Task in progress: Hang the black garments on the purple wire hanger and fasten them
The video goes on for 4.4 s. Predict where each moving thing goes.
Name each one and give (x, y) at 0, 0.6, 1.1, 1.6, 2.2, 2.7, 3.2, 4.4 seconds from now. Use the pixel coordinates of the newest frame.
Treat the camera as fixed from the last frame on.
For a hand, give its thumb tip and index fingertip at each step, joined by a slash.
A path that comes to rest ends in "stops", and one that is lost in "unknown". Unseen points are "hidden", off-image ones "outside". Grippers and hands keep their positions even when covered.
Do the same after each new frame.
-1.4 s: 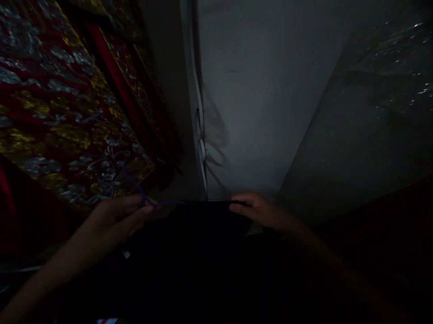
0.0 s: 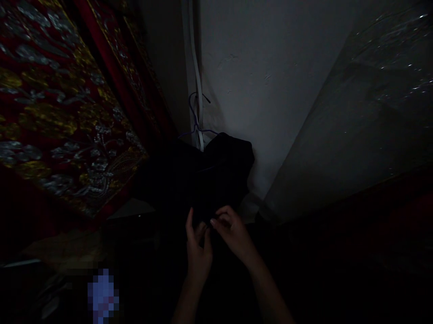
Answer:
black short-sleeved garment: (203, 202) (204, 207) (203, 208) (204, 210) (202, 210) (204, 213) (198, 222) (247, 244)
left hand: (208, 227)/(192, 210) (209, 233)/(194, 215) (205, 232)/(183, 215) (200, 230)/(193, 216) (188, 203)/(187, 194) (194, 154)/(195, 154) (142, 209)/(151, 215) (222, 233)/(228, 232)
right hand: (210, 221)/(215, 219) (211, 225)/(216, 232) (209, 224)/(212, 234) (208, 224)/(206, 231) (208, 158)/(206, 165) (206, 166)/(208, 172) (220, 199)/(219, 207) (256, 195)/(241, 182)

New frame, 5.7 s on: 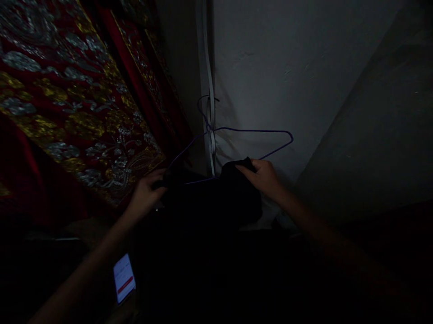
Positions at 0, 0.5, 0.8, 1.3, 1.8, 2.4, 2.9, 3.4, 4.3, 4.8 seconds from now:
black short-sleeved garment: (206, 234) (208, 232) (221, 213) (223, 220) (218, 206) (194, 225) (187, 251) (215, 215) (209, 226) (208, 243)
purple wire hanger: (212, 135) (212, 136) (211, 134) (210, 132) (204, 127) (171, 169) (188, 187) (243, 126) (219, 134) (219, 134)
left hand: (168, 187)/(170, 186) (180, 161)/(187, 148) (176, 157)/(181, 153) (185, 146)/(188, 140) (177, 146)/(176, 150) (192, 151)/(195, 166) (217, 163)/(232, 174) unknown
right hand: (237, 167)/(244, 176) (249, 168)/(244, 161) unknown

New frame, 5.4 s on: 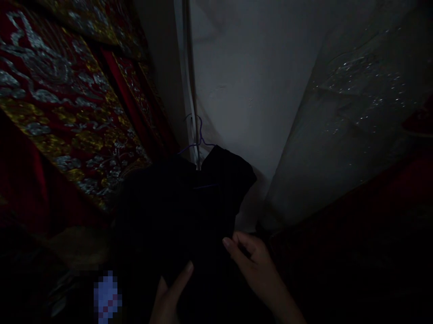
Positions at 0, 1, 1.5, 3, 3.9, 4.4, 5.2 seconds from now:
black short-sleeved garment: (189, 229) (202, 228) (198, 218) (186, 231) (206, 276) (207, 262) (196, 234)
left hand: (187, 257)/(177, 250) (216, 255)/(221, 254) (216, 255)/(218, 264) (136, 207)/(139, 208) (186, 209)/(205, 204) (169, 238)/(163, 230) (155, 201)/(151, 206)
right hand: (223, 235)/(238, 255) (221, 238)/(216, 250) (221, 188)/(217, 196) (204, 223)/(204, 231) (199, 249)/(198, 235) (229, 186)/(223, 186) (227, 175)/(229, 175)

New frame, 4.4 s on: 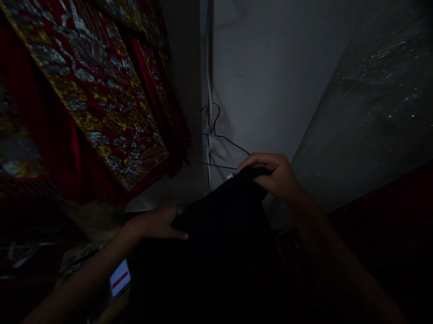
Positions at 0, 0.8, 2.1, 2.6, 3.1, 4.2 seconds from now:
black short-sleeved garment: (220, 243) (207, 221) (218, 217) (226, 207) (217, 201) (193, 248)
purple wire hanger: (213, 140) (213, 140) (222, 135) (217, 132) (215, 134) (208, 181)
left hand: (182, 221)/(176, 213) (168, 187)/(164, 191) (191, 154)/(190, 154) (184, 145)/(185, 150) (182, 147)/(184, 150) (188, 197)/(195, 177)
right hand: (246, 173)/(239, 172) (239, 167)/(241, 168) (263, 165)/(282, 139) (264, 139)/(256, 151) (273, 154)/(254, 158) (245, 182)/(250, 165)

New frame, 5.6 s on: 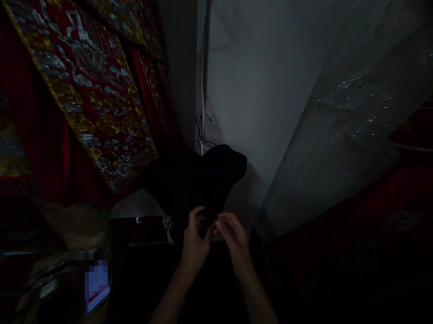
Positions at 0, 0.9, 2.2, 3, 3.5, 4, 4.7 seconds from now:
black short-sleeved garment: (200, 198) (190, 202) (185, 203) (195, 236) (203, 257) (192, 232) (188, 227)
left hand: (212, 226)/(205, 209) (201, 229)/(203, 231) (137, 152)/(139, 155) (169, 196)/(169, 197) (200, 203)/(209, 197) (172, 212)/(169, 210) (149, 188)/(138, 199)
right hand: (220, 221)/(219, 218) (203, 205)/(205, 211) (198, 195)/(202, 200) (210, 222)/(213, 227) (208, 211)/(207, 215) (211, 171)/(208, 170) (217, 175)/(222, 182)

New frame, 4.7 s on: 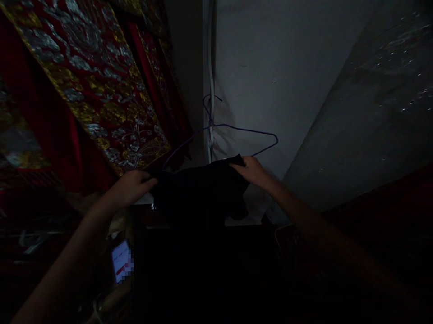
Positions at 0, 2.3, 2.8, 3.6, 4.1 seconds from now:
black short-sleeved garment: (200, 216) (207, 181) (180, 232) (194, 178) (201, 195)
purple wire hanger: (212, 131) (191, 117) (180, 157) (217, 113) (218, 127)
left hand: (160, 178)/(149, 189) (170, 139)/(172, 137) (199, 153)/(196, 153) (169, 182)/(172, 179) (193, 217)/(190, 212)
right hand: (228, 164)/(234, 171) (276, 109)/(248, 123) (213, 184)/(214, 163) (243, 153)/(244, 126) (238, 194)/(235, 202)

